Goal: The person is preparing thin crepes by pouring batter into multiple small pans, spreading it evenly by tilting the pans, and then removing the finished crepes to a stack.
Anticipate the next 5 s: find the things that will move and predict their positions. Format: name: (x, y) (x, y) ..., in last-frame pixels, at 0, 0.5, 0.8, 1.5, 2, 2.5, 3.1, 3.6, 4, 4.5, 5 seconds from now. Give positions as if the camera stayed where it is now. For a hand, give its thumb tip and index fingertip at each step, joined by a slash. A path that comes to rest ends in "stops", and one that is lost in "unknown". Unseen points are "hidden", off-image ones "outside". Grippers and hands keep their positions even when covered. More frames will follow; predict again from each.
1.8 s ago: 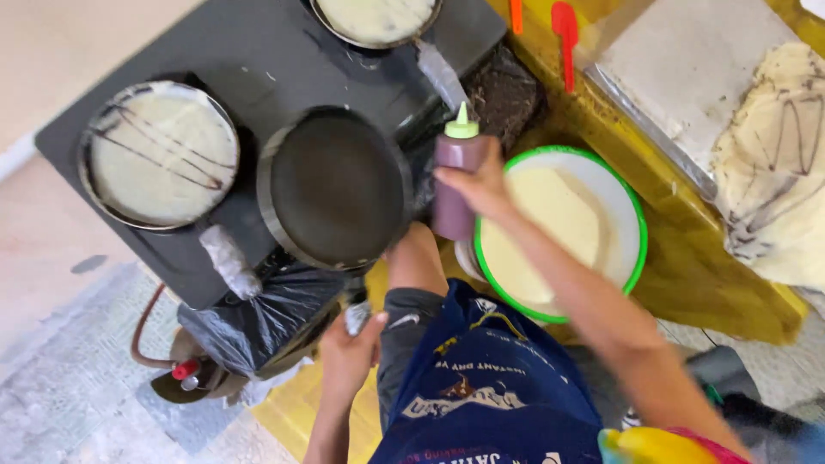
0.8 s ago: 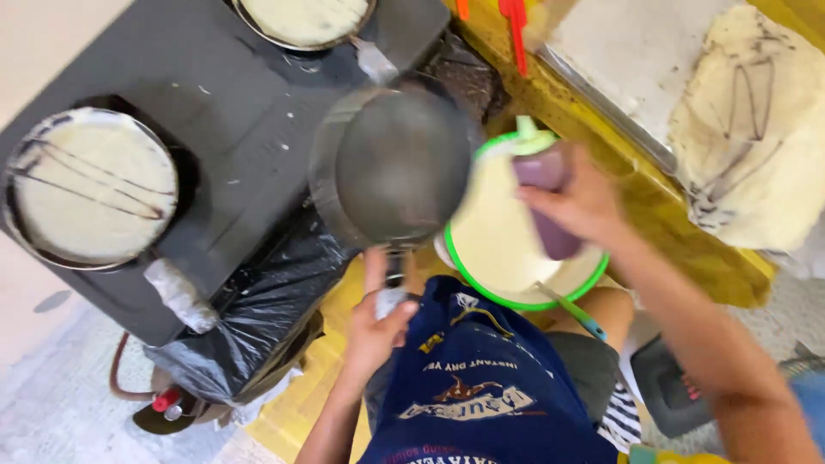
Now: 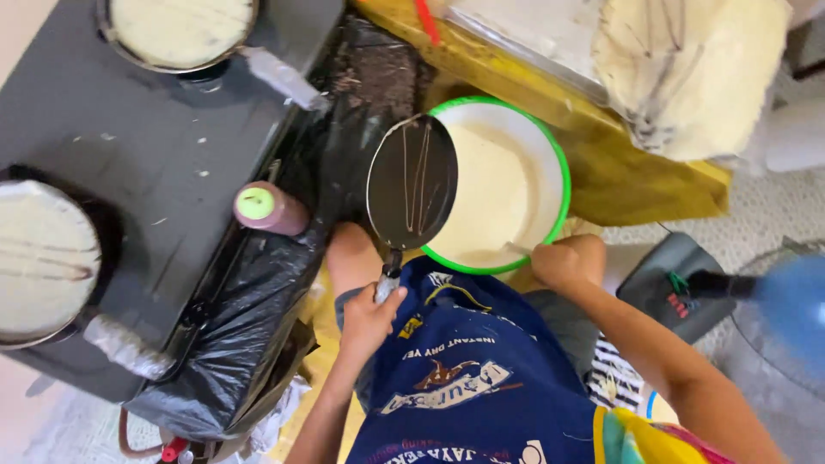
small black frying pan with wrapped handle: (411, 182) (442, 180) (456, 177) (440, 152) (454, 130) (497, 201) (528, 201) (507, 203) (475, 190) (479, 196) (450, 184)
ladle with green handle: (522, 250) (563, 228) (566, 235) (558, 172) (562, 187) (554, 194) (604, 192) (594, 191) (568, 221) (511, 264) (539, 272)
left hand: (402, 291)/(388, 310) (414, 267)/(401, 282) (414, 253)/(381, 262) (411, 229)/(408, 254) (449, 243)/(453, 257) (466, 241)/(451, 263) (469, 282)/(459, 297) (453, 276)/(444, 294) (423, 274)/(397, 274) (406, 259)/(404, 264) (430, 264)/(418, 271)
right hand: (542, 253)/(542, 257) (607, 241)/(604, 245) (622, 266)/(622, 247) (602, 228)/(605, 200) (623, 249)/(616, 220) (585, 251)/(592, 227) (623, 260)/(635, 239) (614, 258)/(628, 235) (591, 274)/(600, 259) (527, 280)/(535, 274) (441, 149)/(443, 127)

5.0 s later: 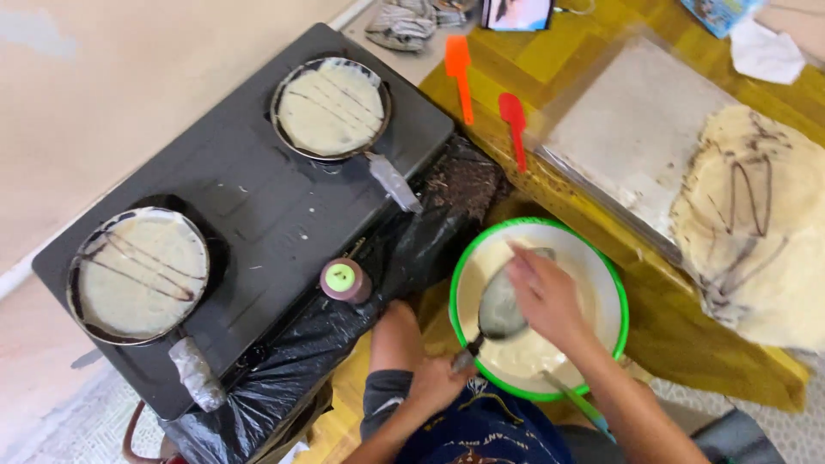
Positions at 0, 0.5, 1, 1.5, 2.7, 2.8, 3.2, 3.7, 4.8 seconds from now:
small black frying pan with wrapped handle: (508, 299) (373, 149) (323, 106) (328, 123) stops
small black frying pan with wrapped handle: (331, 108) (362, 56) (586, 250) (770, 239) (265, 271) (235, 289) (395, 293) (553, 336) (316, 266)
chocolate squeeze bottle with green cap: (346, 281) (346, 281) (346, 281) (346, 281) (346, 281) (346, 281) (519, 350) (634, 400) hidden
red silicone spatula: (514, 126) (514, 126) (514, 126) (514, 126) (514, 126) (514, 126) (514, 126) (514, 126) (510, 147)
left hand: (470, 371)/(456, 373) (392, 233)/(396, 247) (355, 175)/(362, 177) (410, 301)/(450, 331) (332, 411)/(333, 404) (312, 423)/(313, 418) (392, 421)/(385, 434) (502, 419)/(487, 424) (347, 428)/(345, 419)
right hand: (511, 274)/(516, 254) (420, 146)/(406, 157) (645, 363)/(606, 340) (784, 337)/(817, 308) (374, 336)/(385, 298) (349, 342)/(368, 276) (486, 359)/(507, 305) (609, 408)/(628, 365) (508, 200)/(516, 174)

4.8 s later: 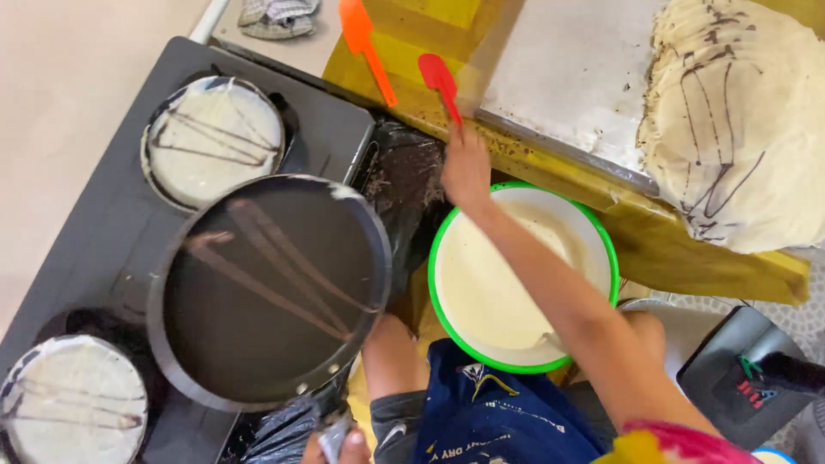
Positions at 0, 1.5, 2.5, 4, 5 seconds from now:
small black frying pan with wrapped handle: (271, 291) outside (407, 272) (488, 286) (550, 317)
ladle with green handle: (550, 338) (550, 338) (550, 338) (593, 296) (580, 302)
red silicone spatula: (442, 88) outside (428, 95) stops
left hand: (354, 441)/(352, 431) outside (409, 389)/(406, 401) (444, 339)/(446, 365) (496, 345)/(479, 361)
right hand: (453, 151)/(454, 120) outside (508, 266)/(509, 241) (667, 347)/(660, 325) (633, 361)/(638, 337)

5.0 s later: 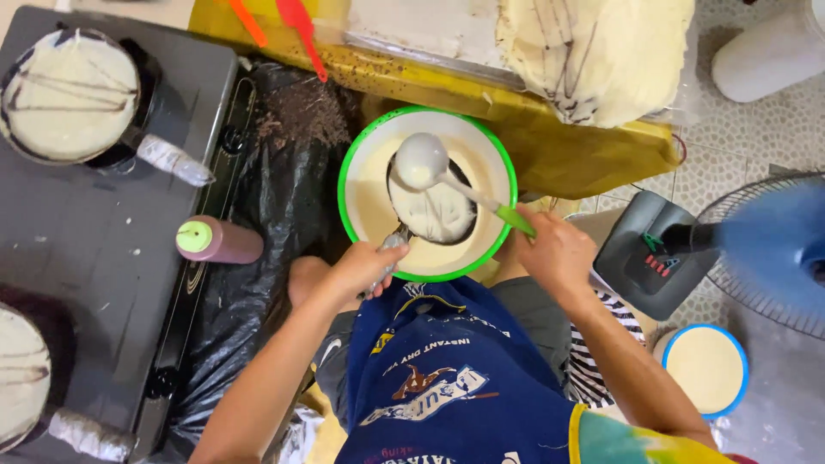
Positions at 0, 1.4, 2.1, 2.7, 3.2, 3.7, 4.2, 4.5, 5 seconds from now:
small black frying pan with wrapped handle: (432, 198) (450, 195) (419, 191) (350, 163) (31, 356) (26, 385) stops
small black frying pan with wrapped handle: (18, 376) (18, 376) (18, 376) outside (199, 119) (567, 7) (570, 8) outside (135, 339)
ladle with green handle: (467, 191) (497, 241) (465, 256) (486, 263) (504, 269) stops
left hand: (402, 249)/(392, 271) (360, 281)/(365, 286) (356, 283)/(355, 284) (279, 310)/(287, 323) (89, 413)/(130, 406) unknown
right hand: (518, 231)/(520, 210) (526, 265)/(532, 253) (474, 254)/(483, 247) (9, 439)/(29, 443) (332, 224)/(297, 229) (570, 146)/(576, 135) (622, 109)/(632, 64) (496, 142)/(496, 139) (279, 269)/(283, 216)

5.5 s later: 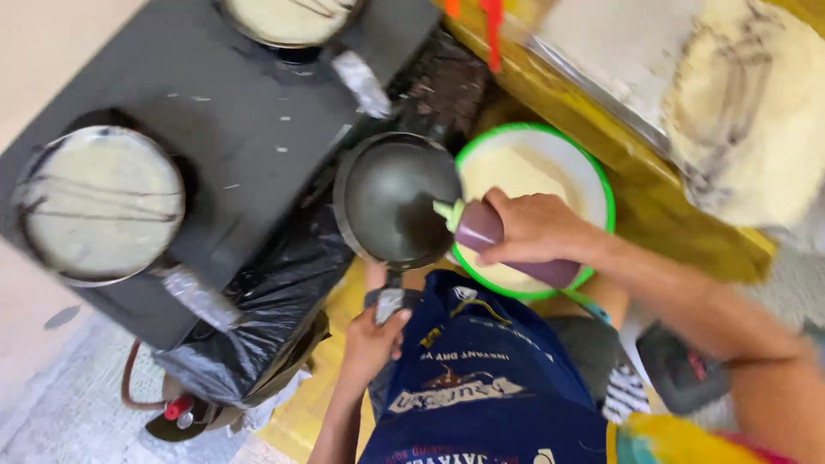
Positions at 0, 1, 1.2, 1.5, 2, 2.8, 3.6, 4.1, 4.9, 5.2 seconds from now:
small black frying pan with wrapped handle: (398, 201) (276, 178) (100, 254) (363, 190) (490, 203) (490, 173) (531, 181) (539, 220) (518, 210) (543, 211)
chocolate squeeze bottle with green cap: (508, 241) (438, 169) (325, 200) (327, 196) (332, 188) stops
ladle with green handle: (584, 304) (584, 304) (584, 304) (584, 304) (584, 250) (587, 207) (581, 221) (584, 219) (629, 236) (544, 277)
left hand: (403, 314)/(396, 324) (345, 318)/(331, 312) (283, 371)/(283, 364) (388, 338)/(379, 332) (449, 271)/(420, 279) (461, 235)/(447, 255) (491, 255)/(484, 275) (494, 272)/(472, 282) (470, 281)/(448, 281) (452, 259)/(443, 264)
right hand: (482, 256)/(494, 203) (431, 198)/(444, 149) (323, 230)/(334, 177) (462, 251)/(465, 230) (614, 268)/(610, 270) (647, 265)/(636, 246) (648, 278)/(628, 254) (614, 282)/(621, 258) (648, 297)/(658, 275) (581, 313)/(585, 309)

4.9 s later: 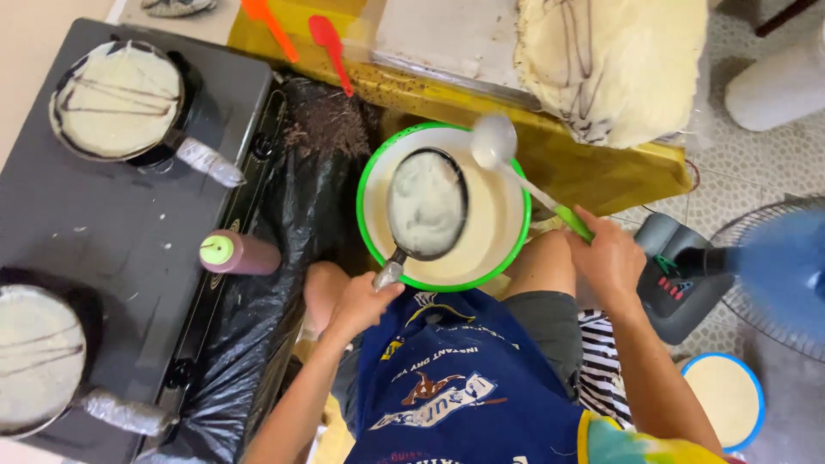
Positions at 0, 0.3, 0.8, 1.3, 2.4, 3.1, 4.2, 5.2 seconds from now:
small black frying pan with wrapped handle: (119, 101) (119, 101) (119, 101) (109, 99) (568, 82) (546, 7) (347, 236) (168, 270)
small black frying pan with wrapped handle: (427, 204) (437, 199) (413, 204) (398, 207) (131, 115) stops
chocolate squeeze bottle with green cap: (240, 253) (240, 253) (240, 253) (240, 253) (240, 253) (240, 253) (449, 251) (330, 207)
ladle with green handle: (531, 188) (490, 251) (480, 266) (508, 275) (508, 275) (508, 275) (508, 275) hidden
left hand: (400, 289)/(384, 296) (369, 277)/(362, 285) (363, 271)/(357, 277) (389, 285)/(376, 292) (205, 199)/(260, 177) (415, 250)/(418, 235) (367, 345)/(368, 362) (290, 376)/(287, 377)
right hand: (569, 238)/(573, 213) (533, 272)/(538, 265) (504, 276)/(505, 268) (206, 145)/(211, 165) (596, 197)/(585, 197) (579, 141)/(596, 116) (417, 279)/(419, 223) (319, 237)/(326, 177)

